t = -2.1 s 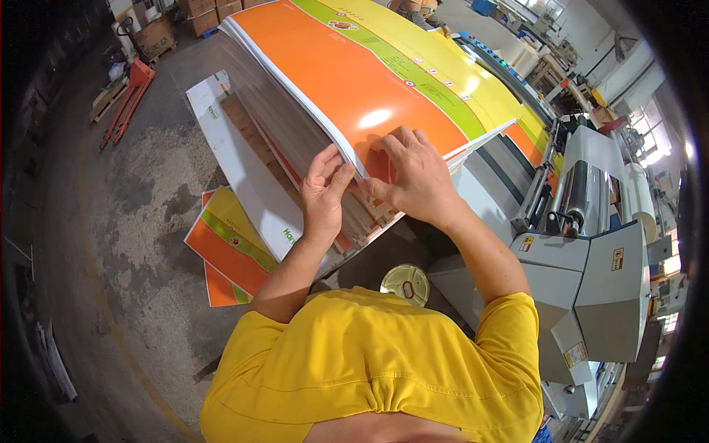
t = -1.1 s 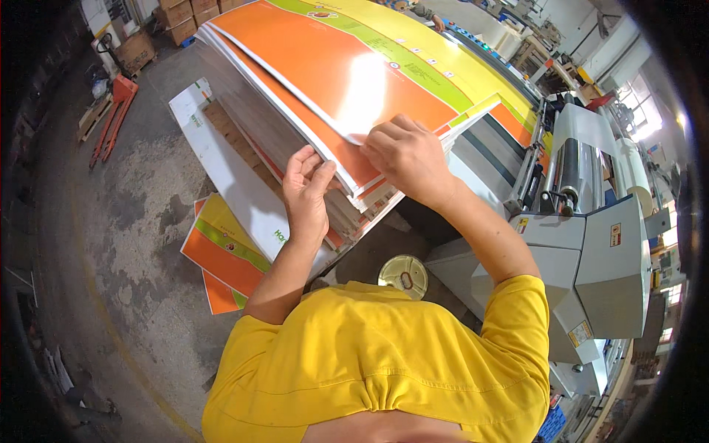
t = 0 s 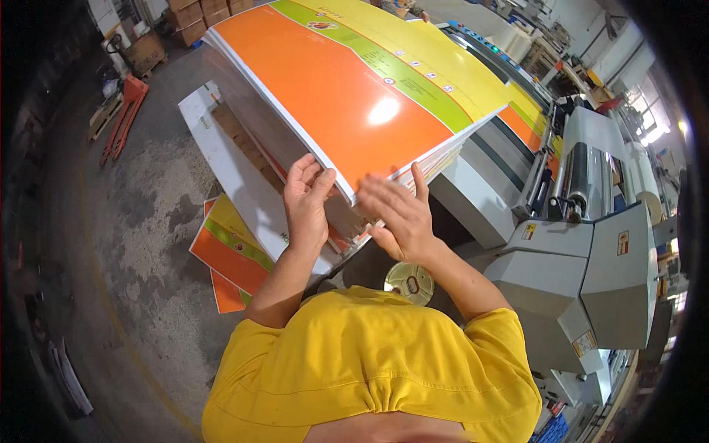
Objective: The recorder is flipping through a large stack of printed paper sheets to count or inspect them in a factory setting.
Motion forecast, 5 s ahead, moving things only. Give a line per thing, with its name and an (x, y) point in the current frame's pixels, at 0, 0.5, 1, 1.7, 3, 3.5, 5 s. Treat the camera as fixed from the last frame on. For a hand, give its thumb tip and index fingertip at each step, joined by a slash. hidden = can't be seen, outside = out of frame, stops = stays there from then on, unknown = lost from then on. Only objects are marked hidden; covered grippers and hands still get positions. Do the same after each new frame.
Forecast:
orange and yellow printed sheet: (360, 72) (346, 70) (338, 68) (389, 19) hidden hidden hidden
orange and yellow printed sheet: hidden hidden hidden (355, 69) (357, 67) (378, 63) hidden
left hand: (330, 169)/(318, 154) (328, 167)/(320, 152) (330, 169)/(328, 149) (337, 169)/(331, 147) (336, 167)/(338, 157) stops
right hand: (368, 222)/(371, 186) (357, 181)/(371, 163) (368, 177)/(376, 167) (375, 197)/(370, 166) (393, 172)/(399, 136) (407, 175)/(406, 161) (377, 153)/(378, 147)

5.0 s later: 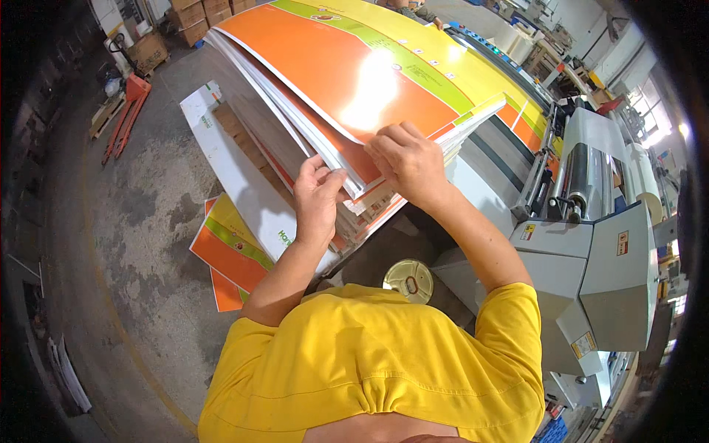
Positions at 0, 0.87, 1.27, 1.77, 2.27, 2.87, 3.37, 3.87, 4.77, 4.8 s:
orange and yellow printed sheet: (360, 61) (384, 50) hidden hidden hidden hidden hidden hidden hidden hidden
orange and yellow printed sheet: hidden (357, 110) (366, 78) (357, 71) (359, 69) (366, 63) (405, 31) hidden hidden hidden
orange and yellow printed sheet: hidden hidden hidden hidden hidden hidden (363, 77) (366, 75) (376, 68) (376, 68)
left hand: (340, 169)/(335, 154) (334, 168)/(326, 157) (335, 171)/(327, 156) (339, 167)/(323, 149) (344, 162)/(355, 163) (343, 166)/(348, 170) (339, 164)/(344, 171) (338, 166)/(343, 166) (332, 167)/(330, 149) (331, 168)/(326, 149)
right hand: (376, 151)/(377, 145) (364, 256)/(355, 194) (369, 228)/(364, 195) (366, 174)/(375, 163) (361, 165)/(366, 156) (369, 148)/(373, 147) (417, 145)/(433, 117) (387, 177)/(392, 146) (358, 275)/(341, 220) (368, 256)/(354, 211)

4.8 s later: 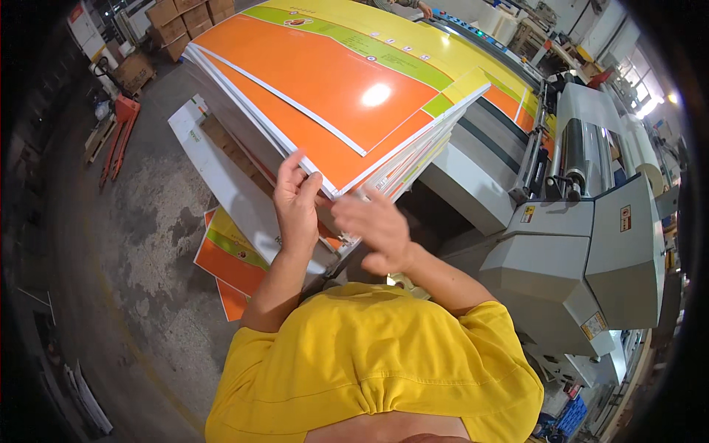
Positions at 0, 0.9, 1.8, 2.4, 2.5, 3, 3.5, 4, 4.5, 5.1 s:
orange and yellow printed sheet: hidden (333, 70) (339, 66) (345, 65) (347, 64) (360, 37) hidden hidden hidden hidden
orange and yellow printed sheet: hidden hidden hidden hidden hidden (342, 95) (344, 76) (343, 72) (348, 72) (355, 56)
left hand: (315, 170)/(309, 151) (311, 166)/(312, 159) (319, 169)/(325, 167) (315, 170)/(319, 174) (315, 171)/(319, 175) (315, 172)/(319, 176) (309, 158)/(317, 166) (297, 150)/(305, 160) (300, 147)/(308, 155) (301, 151)/(303, 137)
right hand: (358, 257)/(341, 212) (338, 167)/(349, 158) (331, 149)/(343, 144) (345, 148)/(346, 139) (381, 132)/(383, 119) (348, 243)/(339, 186) (397, 159)/(418, 121) (343, 227)/(349, 170) (348, 231)/(350, 181) (358, 130)/(349, 96)

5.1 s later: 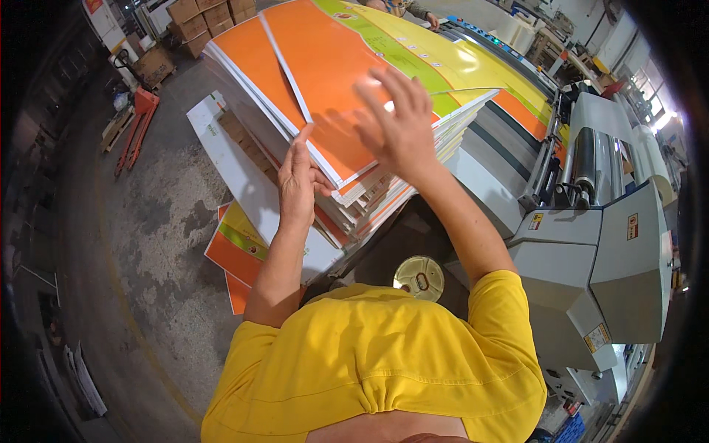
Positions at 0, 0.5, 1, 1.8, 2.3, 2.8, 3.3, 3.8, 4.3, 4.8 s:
orange and yellow printed sheet: hidden (344, 73) (341, 68) (344, 66) (354, 46) hidden hidden hidden hidden hidden
orange and yellow printed sheet: hidden hidden hidden hidden (294, 97) (344, 67) (346, 61) (357, 66) stops
left hand: (312, 146)/(315, 133) (318, 153)/(316, 148) (320, 154)/(321, 151) (330, 153)/(338, 150) (333, 157)/(337, 157) (333, 158)/(337, 157) (334, 157)/(338, 158) (333, 157)/(338, 159) stops
right hand: (366, 127)/(357, 94) (342, 175)/(349, 149) (350, 161)/(358, 153) (346, 147)/(355, 145) (345, 104)/(358, 88) (357, 163)/(360, 144) (365, 147)/(365, 140) (413, 139)/(424, 109) (398, 140)/(403, 112) (397, 156)/(397, 131)

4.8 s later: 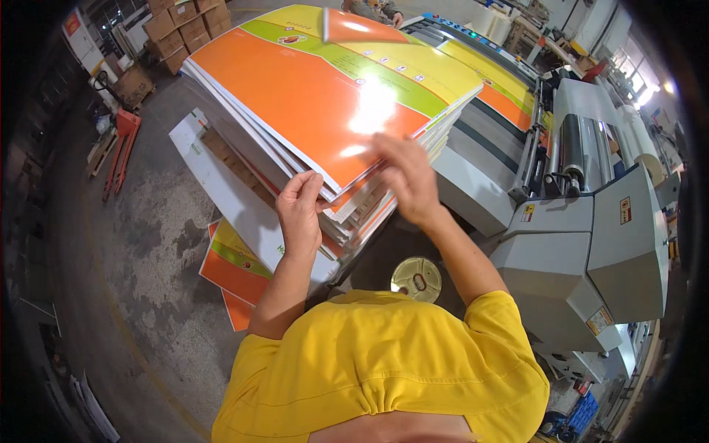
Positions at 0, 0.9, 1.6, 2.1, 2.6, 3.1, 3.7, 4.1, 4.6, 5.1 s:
orange and yellow printed sheet: (335, 86) (337, 69) (336, 57) (336, 57) hidden hidden hidden hidden hidden hidden
orange and yellow printed sheet: hidden (309, 144) (322, 136) (307, 119) (327, 81) (327, 81) (323, 51) (329, 74) (366, 41) hidden
orange and yellow printed sheet: hidden hidden hidden hidden hidden hidden (320, 126) (339, 165) (326, 95) (336, 84)
left hand: (315, 173)/(322, 173) (312, 180)/(308, 171) (310, 178)/(312, 171) (310, 172)/(315, 173) (308, 163)/(316, 163) (307, 162)/(313, 160) (306, 164)/(311, 165) (308, 169)/(313, 168) (306, 171)/(310, 171) (299, 175)/(308, 170)
right hand: (386, 164)/(384, 138) (387, 138)/(385, 127) (357, 212)/(354, 185) (330, 185)/(342, 152) (352, 186)/(341, 152) (344, 180)/(336, 152) (357, 89)/(357, 87) (347, 125)/(344, 133) (411, 125)/(417, 102) (368, 228)/(364, 167)

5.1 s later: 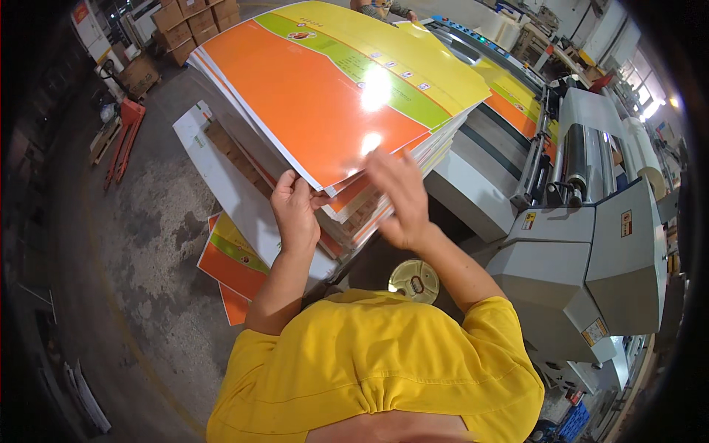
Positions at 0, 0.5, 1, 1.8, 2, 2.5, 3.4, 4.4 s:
orange and yellow printed sheet: (343, 83) (348, 81) (344, 68) (344, 68) (344, 68) hidden hidden hidden
orange and yellow printed sheet: hidden hidden (355, 155) (340, 98) (342, 86) (345, 85) (360, 62) hidden
orange and yellow printed sheet: hidden hidden hidden hidden hidden hidden (322, 135) (353, 87)
left hand: (302, 172)/(311, 168) (308, 167)/(315, 169) (310, 171)/(315, 172) (312, 172)/(316, 172) (310, 171)/(315, 173) (310, 174)/(315, 175) (304, 172)/(308, 168) (283, 169)/(279, 152)
right hand: (369, 229)/(367, 168) (362, 190)/(358, 174) (389, 164)/(401, 130) (379, 190)/(382, 153) (357, 227)/(354, 182) (399, 168)/(400, 146) (357, 105)/(354, 105) (329, 193)/(328, 168)

